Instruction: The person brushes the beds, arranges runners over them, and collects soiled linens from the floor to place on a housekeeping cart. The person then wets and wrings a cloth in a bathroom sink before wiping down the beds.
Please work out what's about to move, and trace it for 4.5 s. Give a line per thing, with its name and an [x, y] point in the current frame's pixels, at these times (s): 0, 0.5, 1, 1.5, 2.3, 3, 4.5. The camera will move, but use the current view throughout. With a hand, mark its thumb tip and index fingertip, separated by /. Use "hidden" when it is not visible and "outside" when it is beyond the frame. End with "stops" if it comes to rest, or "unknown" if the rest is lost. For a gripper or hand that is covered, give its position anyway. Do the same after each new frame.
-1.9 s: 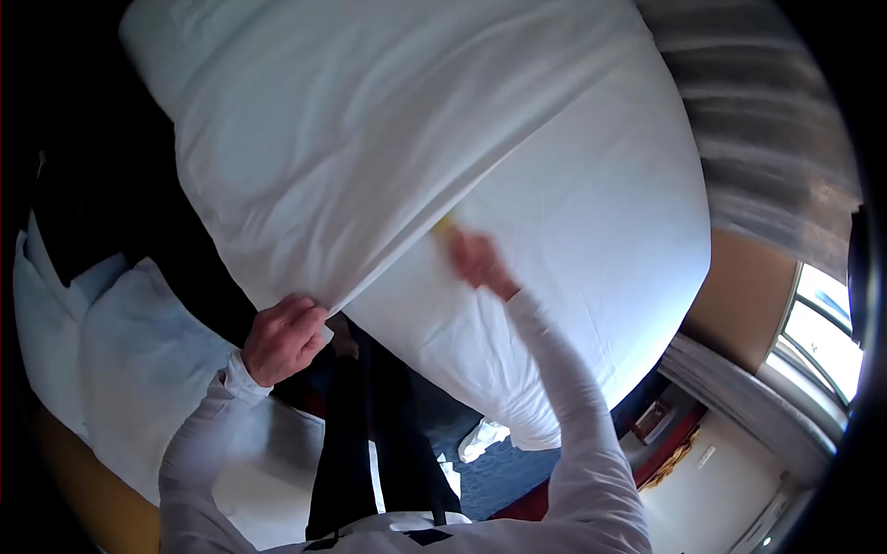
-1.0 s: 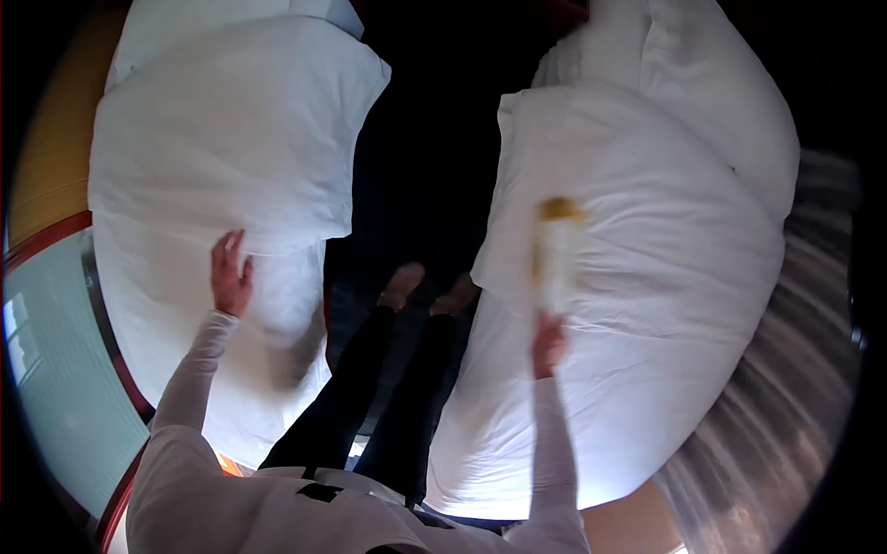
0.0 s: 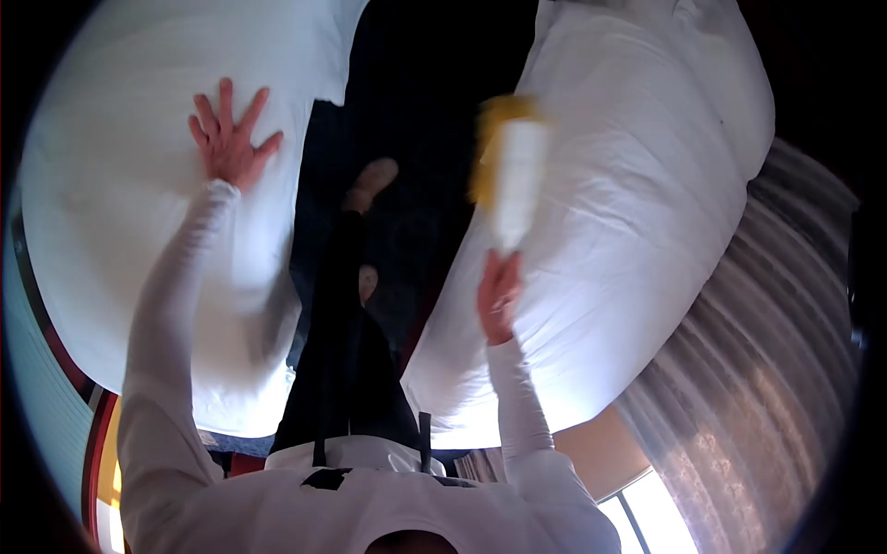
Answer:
white hand brush with yellow bristles: [511, 175] [448, 288] [321, 291] [294, 389] [256, 413] [182, 430] [94, 360]
left hand: [277, 131]/[266, 88] [277, 137]/[261, 90] [292, 374]/[282, 356] [165, 388]/[146, 382] [274, 431]/[250, 425] [284, 465]/[281, 462] [93, 418]/[89, 412]
right hand: [492, 255]/[498, 250] [446, 348]/[451, 345] [335, 339]/[341, 337] [300, 396]/[303, 404] [283, 425]/[286, 414] [205, 446]/[208, 441] [110, 374]/[110, 368]

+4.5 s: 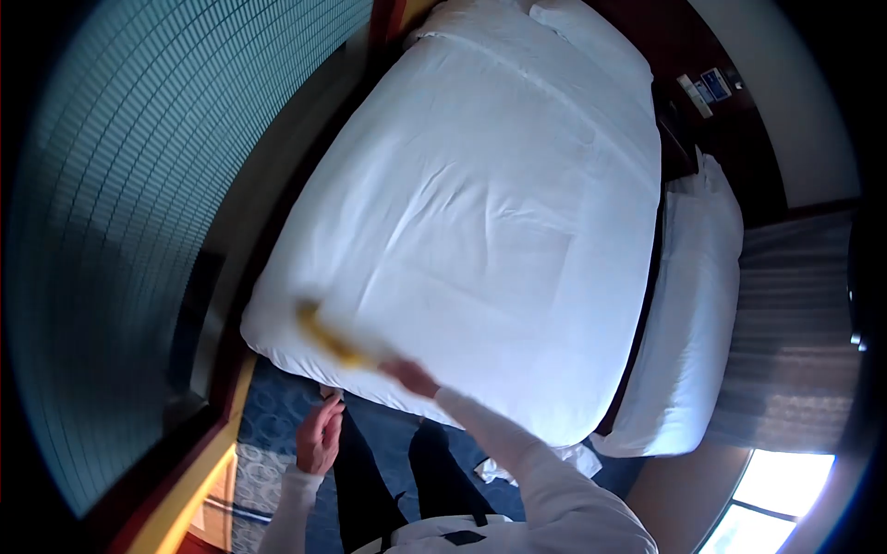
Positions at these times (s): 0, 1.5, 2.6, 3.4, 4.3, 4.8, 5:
white hand brush with yellow bristles: [337, 341] [435, 110] outside [343, 65] [306, 108] [201, 336] [265, 274]
white duvet: [471, 242] [471, 242] [471, 242] [471, 242] [445, 288] [475, 254] [465, 232]
left hand: [337, 420]/[335, 402] [388, 123]/[375, 100] [389, 123]/[373, 103] [388, 128]/[371, 110] [260, 312]/[266, 309] [244, 386]/[259, 394] [237, 338]/[257, 351]
right hand: [391, 367]/[391, 359] [478, 132]/[482, 136] [422, 6]/[421, 9] [344, 79]/[342, 81] [296, 132]/[295, 141] [200, 378]/[202, 382] [301, 329]/[308, 308]

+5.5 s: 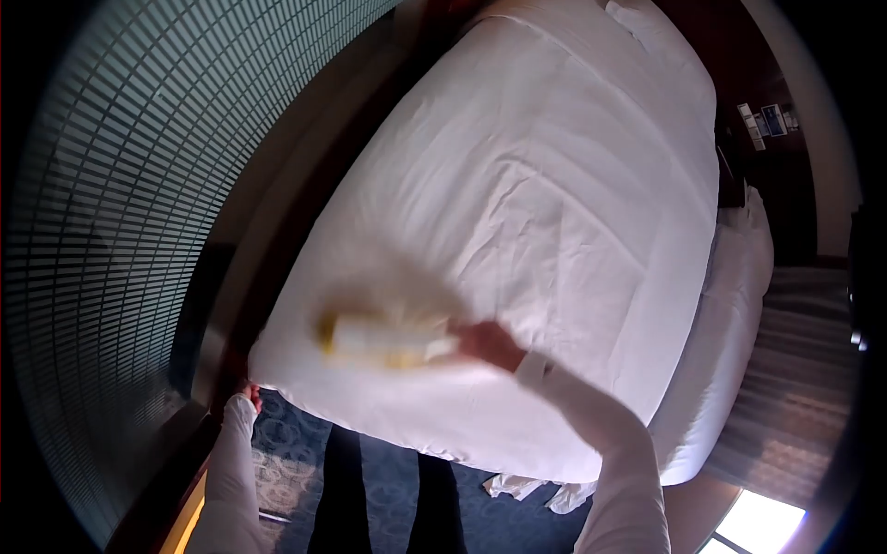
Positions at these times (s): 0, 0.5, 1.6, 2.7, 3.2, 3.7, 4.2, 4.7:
white hand brush with yellow bristles: [377, 341] [581, 168] [520, 475] [518, 457] [555, 502] [640, 446] [590, 471] [614, 478]
white duvet: [506, 249] [690, 331] stops
left hand: [243, 373]/[250, 388] [271, 310]/[272, 302] [361, 480]/[353, 466] outside [446, 512]/[443, 504] [607, 461]/[618, 449] [619, 478]/[630, 469] [595, 470]/[617, 451]
right hand: [450, 348]/[445, 330] [590, 219]/[598, 218] [572, 454]/[568, 450] [536, 470]/[543, 462] [580, 509]/[586, 505] [632, 470]/[627, 472] [594, 483]/[594, 484] [612, 490]/[613, 490]

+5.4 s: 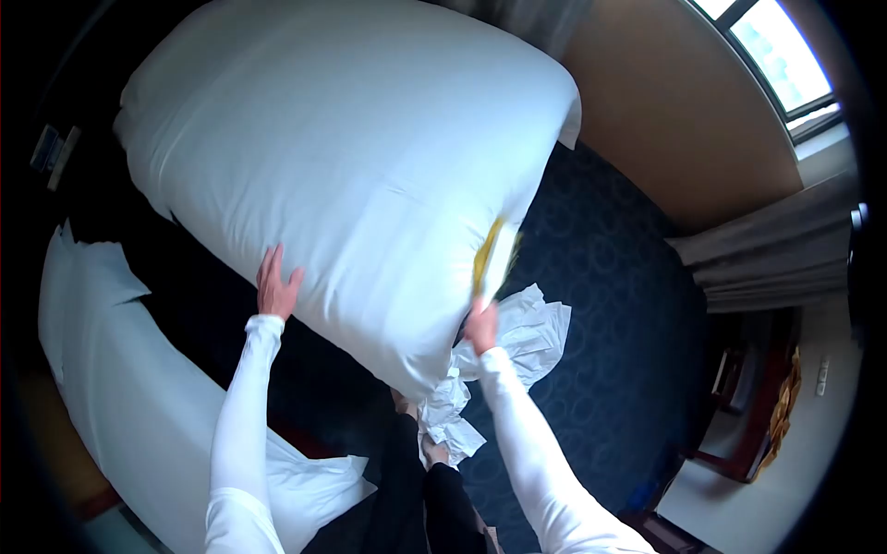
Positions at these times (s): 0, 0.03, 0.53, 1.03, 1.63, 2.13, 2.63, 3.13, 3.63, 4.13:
white hand brush with yellow bristles: [495, 259] [485, 291] [629, 156] [466, 361] [485, 162] [627, 85] [580, 145] [667, 154] outside outside
white duvet: [360, 180] [360, 180] [360, 180] [360, 180] [406, 110] [310, 207] stops
left hand: [304, 277]/[283, 252] [314, 251]/[292, 225] [429, 355]/[448, 314] [432, 354]/[443, 315] [495, 302]/[481, 296] [544, 132]/[526, 100] [564, 131]/[549, 108] [597, 129]/[582, 134] [590, 180]/[586, 191] [547, 98]/[547, 102]
right hand: [482, 311]/[484, 321] [463, 323]/[468, 332] [610, 197]/[603, 209] [473, 372]/[476, 374] [524, 199]/[530, 195] [644, 106]/[645, 115] [591, 149]/[591, 153] [677, 162]/[685, 171] outside/[569, 6] outside

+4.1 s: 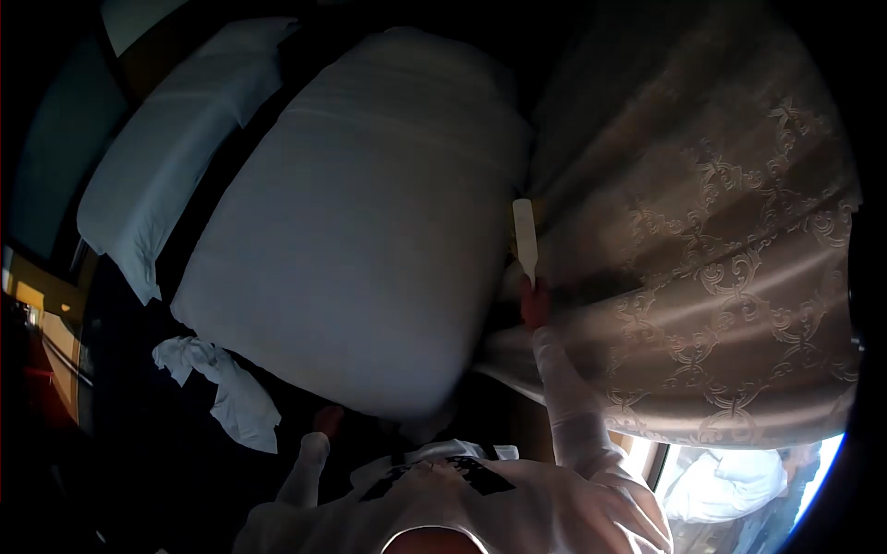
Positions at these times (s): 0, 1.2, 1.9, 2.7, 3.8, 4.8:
white hand brush with yellow bristles: [524, 235] [504, 136] [522, 130] [537, 123] hidden [453, 249]
white duvet: [353, 242] [353, 242] [353, 242] [353, 242] [415, 194] [374, 210]
left hand: [338, 410]/[341, 411] [431, 121]/[423, 110] [454, 162]/[451, 150] [503, 189]/[505, 176] [494, 293]/[498, 289] [404, 386]/[409, 371]
right hand: [522, 278]/[524, 285] [507, 162]/[510, 160] [513, 149]/[521, 143] [532, 148]/[538, 144] [482, 253]/[481, 256] [457, 274]/[451, 278]

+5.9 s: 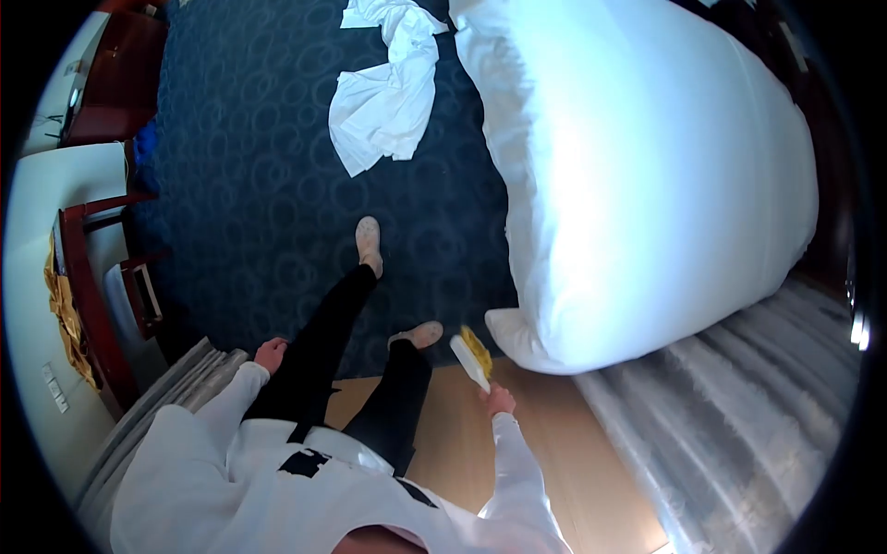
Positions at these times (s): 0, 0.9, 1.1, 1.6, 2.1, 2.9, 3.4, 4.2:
white hand brush with yellow bristles: [471, 357] outside [464, 89] [397, 87] [318, 30] outside [79, 65] [93, 60]
left hand: [283, 343]/[285, 340] [289, 280]/[295, 279] [321, 177]/[329, 177] unknown
right hand: [480, 392]/[492, 394] [449, 18]/[461, 30] [462, 95]/[472, 115] [484, 120]/[488, 131] outside outside [90, 59]/[92, 54] [98, 66]/[105, 59]

